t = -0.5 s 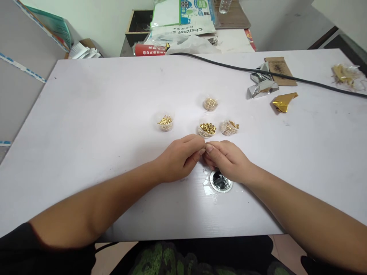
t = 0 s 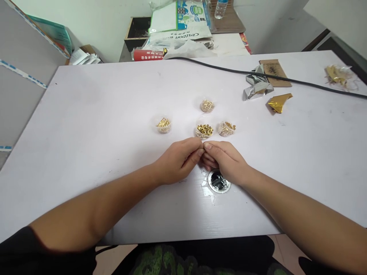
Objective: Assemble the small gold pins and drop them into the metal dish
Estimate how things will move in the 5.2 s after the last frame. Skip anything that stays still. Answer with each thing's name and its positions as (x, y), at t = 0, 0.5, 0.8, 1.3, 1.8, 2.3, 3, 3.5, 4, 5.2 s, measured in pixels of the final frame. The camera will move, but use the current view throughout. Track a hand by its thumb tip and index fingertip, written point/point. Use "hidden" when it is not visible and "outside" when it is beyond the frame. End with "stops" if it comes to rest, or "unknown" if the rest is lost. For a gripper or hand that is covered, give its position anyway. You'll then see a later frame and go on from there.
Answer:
left hand: (203, 151)/(196, 160) (203, 149)/(194, 158) (201, 149)/(195, 157) (200, 148)/(197, 157) (198, 153)/(194, 159) (196, 157)/(194, 165) (198, 157)/(195, 164) (200, 154)/(199, 160) (198, 147)/(192, 155) (219, 80)/(210, 90)
right hand: (203, 142)/(214, 162) (206, 138)/(212, 159) (207, 151)/(213, 161) (205, 152)/(209, 165) (210, 159)/(218, 165) (215, 162)/(224, 166) (211, 162)/(219, 167) (206, 157)/(216, 165) (213, 146)/(212, 155) (207, 153)/(215, 162)

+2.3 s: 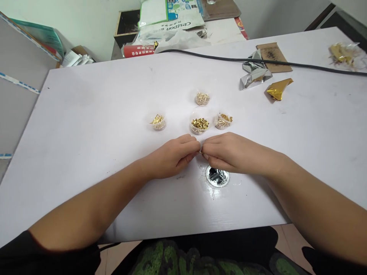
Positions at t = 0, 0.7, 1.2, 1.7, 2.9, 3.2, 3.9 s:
left hand: (191, 152)/(190, 160) (193, 152)/(191, 160) (195, 149)/(194, 156) (192, 143)/(187, 151) (209, 69)/(201, 81) (209, 80)/(206, 83) (194, 91)/(199, 96)
right hand: (211, 157)/(220, 160) (207, 157)/(215, 162) (201, 152)/(212, 159) (206, 140)/(207, 150) (201, 148)/(210, 156) (203, 145)/(213, 153) (199, 149)/(209, 156)

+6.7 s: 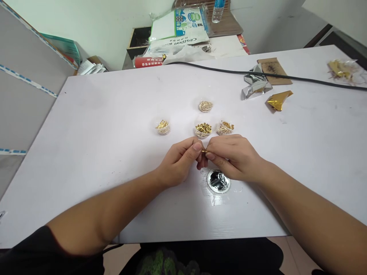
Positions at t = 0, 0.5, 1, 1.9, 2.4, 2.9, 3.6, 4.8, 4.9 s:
left hand: (201, 143)/(197, 161) (204, 146)/(200, 159) (209, 151)/(199, 160) (209, 154)/(198, 163) (208, 150)/(203, 159) (205, 146)/(200, 156) (208, 151)/(204, 151) (206, 158)/(199, 154) (206, 158)/(199, 154)
right hand: (207, 155)/(206, 165) (208, 154)/(210, 163) (212, 153)/(218, 163) (209, 158)/(215, 165) (206, 155)/(213, 164) (208, 153)/(213, 161) (209, 150)/(211, 159) (209, 155)/(215, 163) (209, 155)/(215, 163)

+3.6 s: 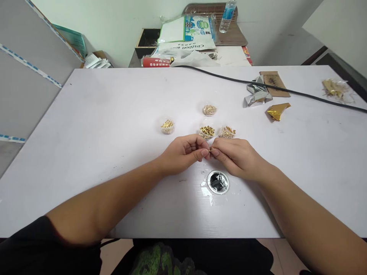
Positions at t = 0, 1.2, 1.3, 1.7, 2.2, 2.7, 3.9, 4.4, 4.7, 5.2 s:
left hand: (212, 152)/(207, 152) (209, 159)/(203, 154) (210, 159)/(203, 155) (208, 155)/(203, 153) (202, 154)/(200, 153) (201, 153)/(198, 154) (204, 150)/(201, 150) (204, 149)/(202, 154) (202, 146)/(200, 153) (201, 149)/(199, 156)
right hand: (213, 152)/(213, 160) (212, 156)/(217, 164) (212, 156)/(217, 164) (216, 153)/(220, 162) (216, 149)/(219, 160) (212, 150)/(216, 161) (214, 151)/(221, 161) (213, 145)/(218, 160) (209, 146)/(217, 160) (211, 148)/(221, 160)

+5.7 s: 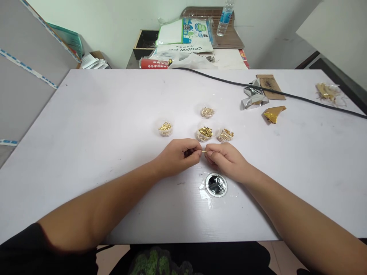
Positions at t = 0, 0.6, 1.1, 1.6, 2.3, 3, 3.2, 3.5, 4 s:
left hand: (199, 155)/(197, 159) (198, 152)/(197, 159) (202, 149)/(199, 154) (197, 150)/(194, 157) (151, 113)/(147, 124) (214, 101)/(213, 105) (237, 105)/(235, 106) (230, 128)/(229, 133) (231, 126)/(228, 133)
right hand: (207, 153)/(215, 164) (205, 151)/(213, 162) (207, 148)/(214, 160) (215, 143)/(210, 162) (249, 142)/(216, 157) (244, 160)/(214, 169) (239, 169)/(215, 175) (236, 171)/(213, 174) (235, 171)/(212, 174)

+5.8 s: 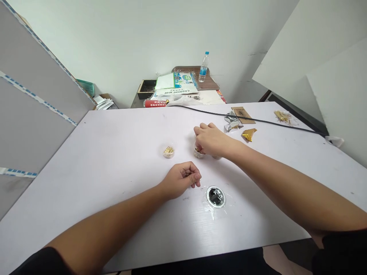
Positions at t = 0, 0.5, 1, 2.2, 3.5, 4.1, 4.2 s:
small gold pin: hidden hidden hidden (195, 172) (192, 166) (195, 164) (195, 164)
left hand: (203, 174)/(197, 178) (196, 163)/(190, 170) (194, 162)/(190, 168) (196, 162)/(191, 173) (192, 160)/(188, 169) (198, 165)/(193, 172) (196, 163)/(193, 174)
right hand: (204, 146)/(203, 151) (204, 148)/(203, 151) (207, 147)/(203, 147) (198, 176)/(198, 181) (194, 164)/(195, 174) (196, 160)/(201, 167) (196, 161)/(201, 169)

